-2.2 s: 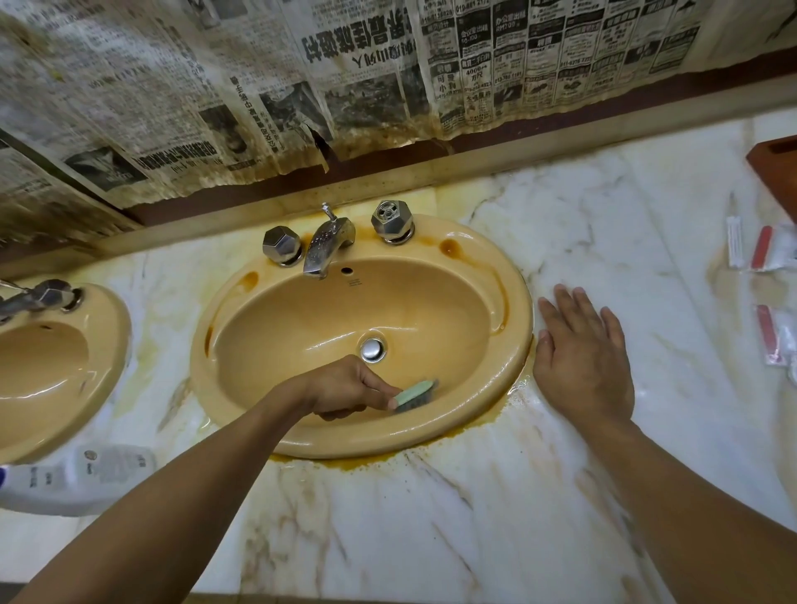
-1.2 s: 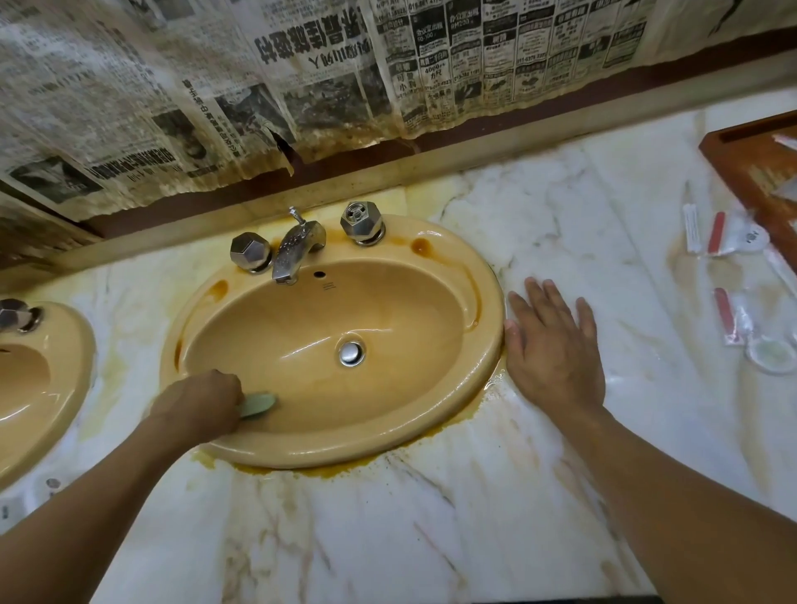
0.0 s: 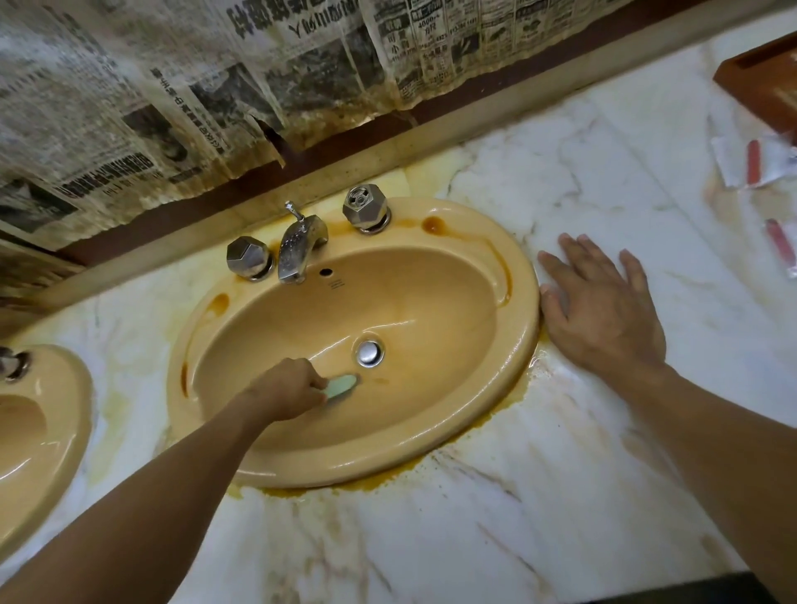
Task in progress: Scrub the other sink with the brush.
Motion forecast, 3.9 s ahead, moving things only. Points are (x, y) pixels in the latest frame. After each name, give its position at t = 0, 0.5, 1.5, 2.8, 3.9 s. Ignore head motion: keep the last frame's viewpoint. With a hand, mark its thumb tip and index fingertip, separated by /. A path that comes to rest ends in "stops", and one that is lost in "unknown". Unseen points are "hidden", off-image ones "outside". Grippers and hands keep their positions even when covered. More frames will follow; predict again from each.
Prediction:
light green scrub brush: (330, 391) (244, 379) (243, 380) (276, 324) (312, 296)
left hand: (321, 396)/(324, 392) (227, 370)/(223, 371) (241, 370)/(246, 367) (268, 321)/(273, 313) (304, 306)/(298, 286)

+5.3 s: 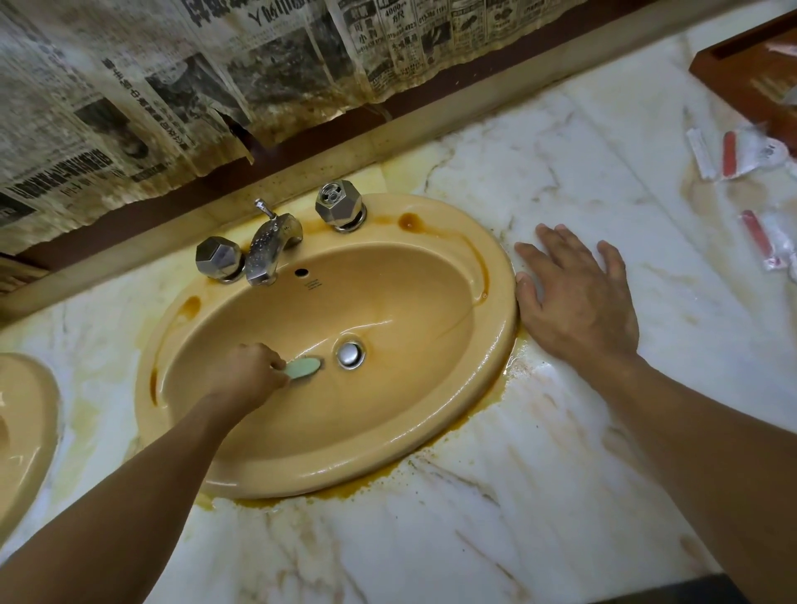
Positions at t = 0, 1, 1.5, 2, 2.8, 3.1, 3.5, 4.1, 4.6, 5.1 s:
light green scrub brush: (290, 370) (294, 284) (320, 349) (318, 388) (334, 383) (351, 358) (350, 365) (330, 340) (280, 318) (378, 364)
left hand: (286, 378)/(282, 366) (283, 293)/(277, 273) (317, 358)/(307, 348) (313, 398)/(310, 392) (327, 390)/(323, 393) (344, 364)/(335, 366) (343, 371)/(332, 376) (330, 369)/(330, 340) (305, 377)/(272, 321) (175, 484)/(154, 445)
right hand: (529, 271)/(528, 241) (528, 271)/(528, 242) (528, 270)/(527, 241) (528, 270)/(529, 241) (530, 271)/(529, 243) (530, 271)/(530, 242) (529, 274)/(529, 244) (503, 267)/(489, 250) (281, 339)/(285, 350) (376, 360)/(401, 357)

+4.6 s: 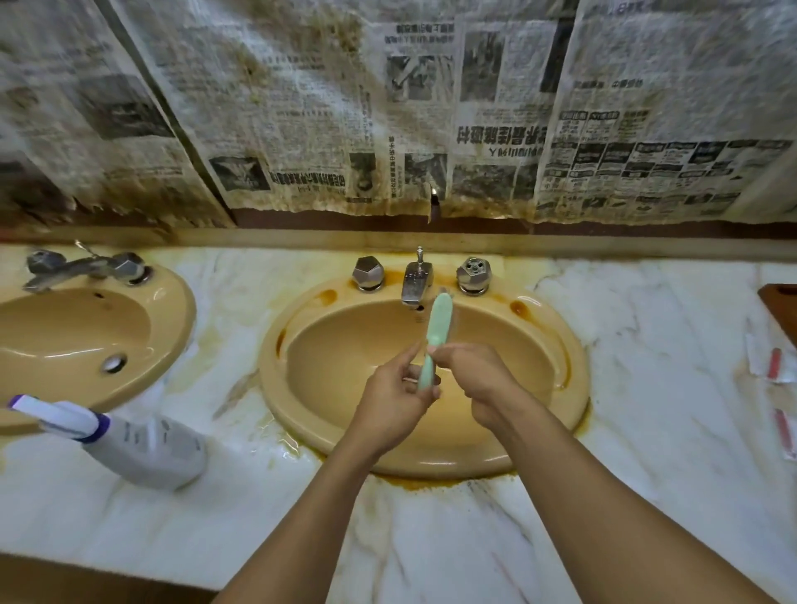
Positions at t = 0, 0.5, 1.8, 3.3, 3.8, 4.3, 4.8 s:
light green scrub brush: (436, 338) (461, 401) (432, 375) (423, 282) (401, 273) (418, 263) (421, 261)
left hand: (437, 385)/(429, 337) (295, 420)/(278, 386) (297, 419)/(279, 385) (290, 380)/(276, 343) stops
right hand: (430, 352)/(426, 360) (462, 397)/(481, 403) (446, 382)/(446, 385) (433, 281)/(428, 283) (406, 266)/(404, 267) (423, 258)/(422, 257) (425, 262)/(424, 256)

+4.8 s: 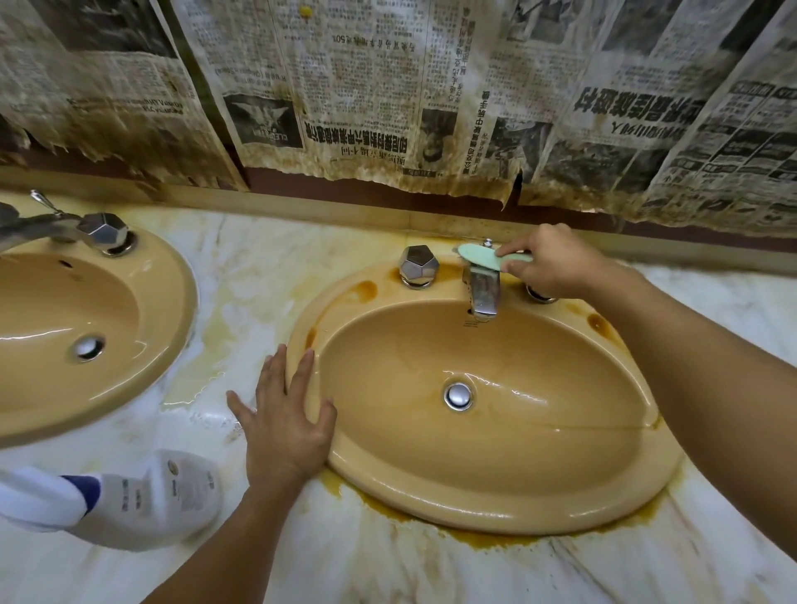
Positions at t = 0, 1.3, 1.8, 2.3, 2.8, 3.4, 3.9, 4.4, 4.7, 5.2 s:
light green scrub brush: (493, 259) (519, 301) (516, 299) (515, 297) (518, 299) (509, 292) (519, 319) (506, 306) stops
right hand: (502, 262)/(495, 253) (517, 320)/(522, 295) (516, 316)/(524, 294) (511, 316)/(522, 293) (525, 311)/(527, 294) (523, 301)/(506, 299) (526, 327)/(520, 308) (512, 316)/(504, 293) stops

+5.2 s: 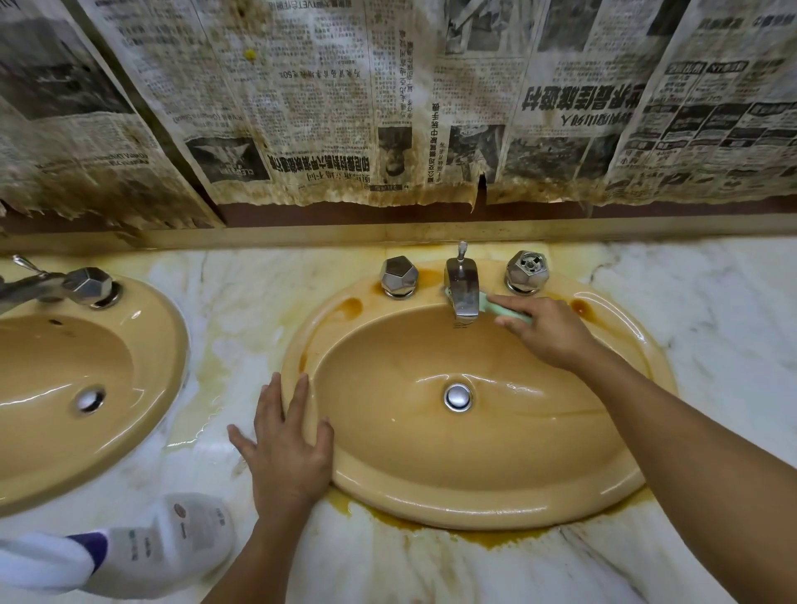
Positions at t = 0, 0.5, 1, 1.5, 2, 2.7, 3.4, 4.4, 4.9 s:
light green scrub brush: (489, 306) (479, 314) (440, 323) (424, 280) (423, 273) (421, 306) (422, 282) (416, 282) (429, 280)
left hand: (322, 419)/(301, 376) (320, 419)/(303, 377) (319, 421)/(303, 382) (307, 396)/(301, 355) (308, 390)/(305, 348) stops
right hand: (496, 317)/(488, 293) (480, 320)/(474, 303) (436, 348)/(451, 322) (415, 296)/(426, 285) (415, 288)/(423, 280) (419, 318)/(424, 306) (419, 291)/(422, 285) (413, 294)/(417, 288) (421, 293)/(431, 285)

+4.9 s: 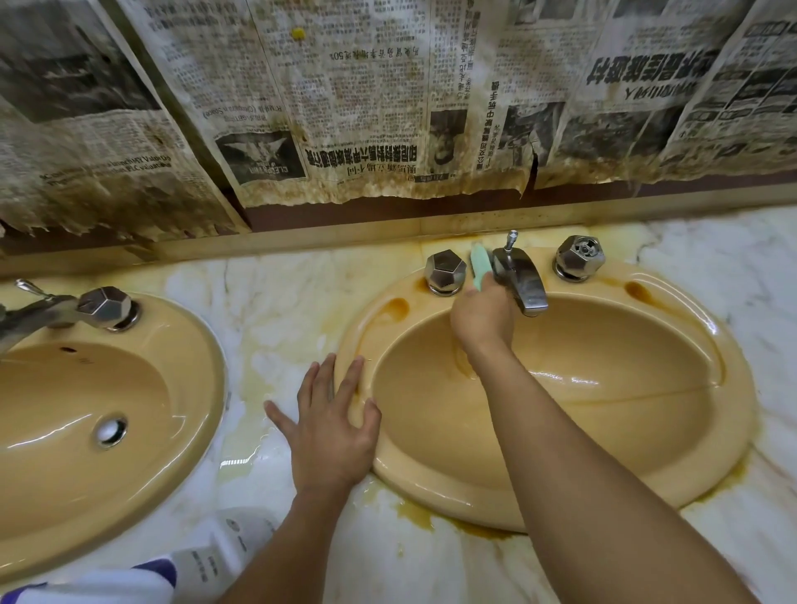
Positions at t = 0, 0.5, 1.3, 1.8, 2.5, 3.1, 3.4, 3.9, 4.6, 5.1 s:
light green scrub brush: (483, 273) (472, 286) (420, 291) (416, 287) (476, 320) (483, 305) (492, 300) (460, 263) (452, 300) (465, 247)
right hand: (478, 288)/(483, 278) (476, 296)/(477, 284) (421, 305)/(420, 292) (419, 302)/(417, 290) (493, 340)/(484, 314) (494, 316)/(480, 306) (504, 311)/(488, 308) (483, 264)/(470, 263) (467, 302)/(457, 287) (471, 244)/(468, 242)

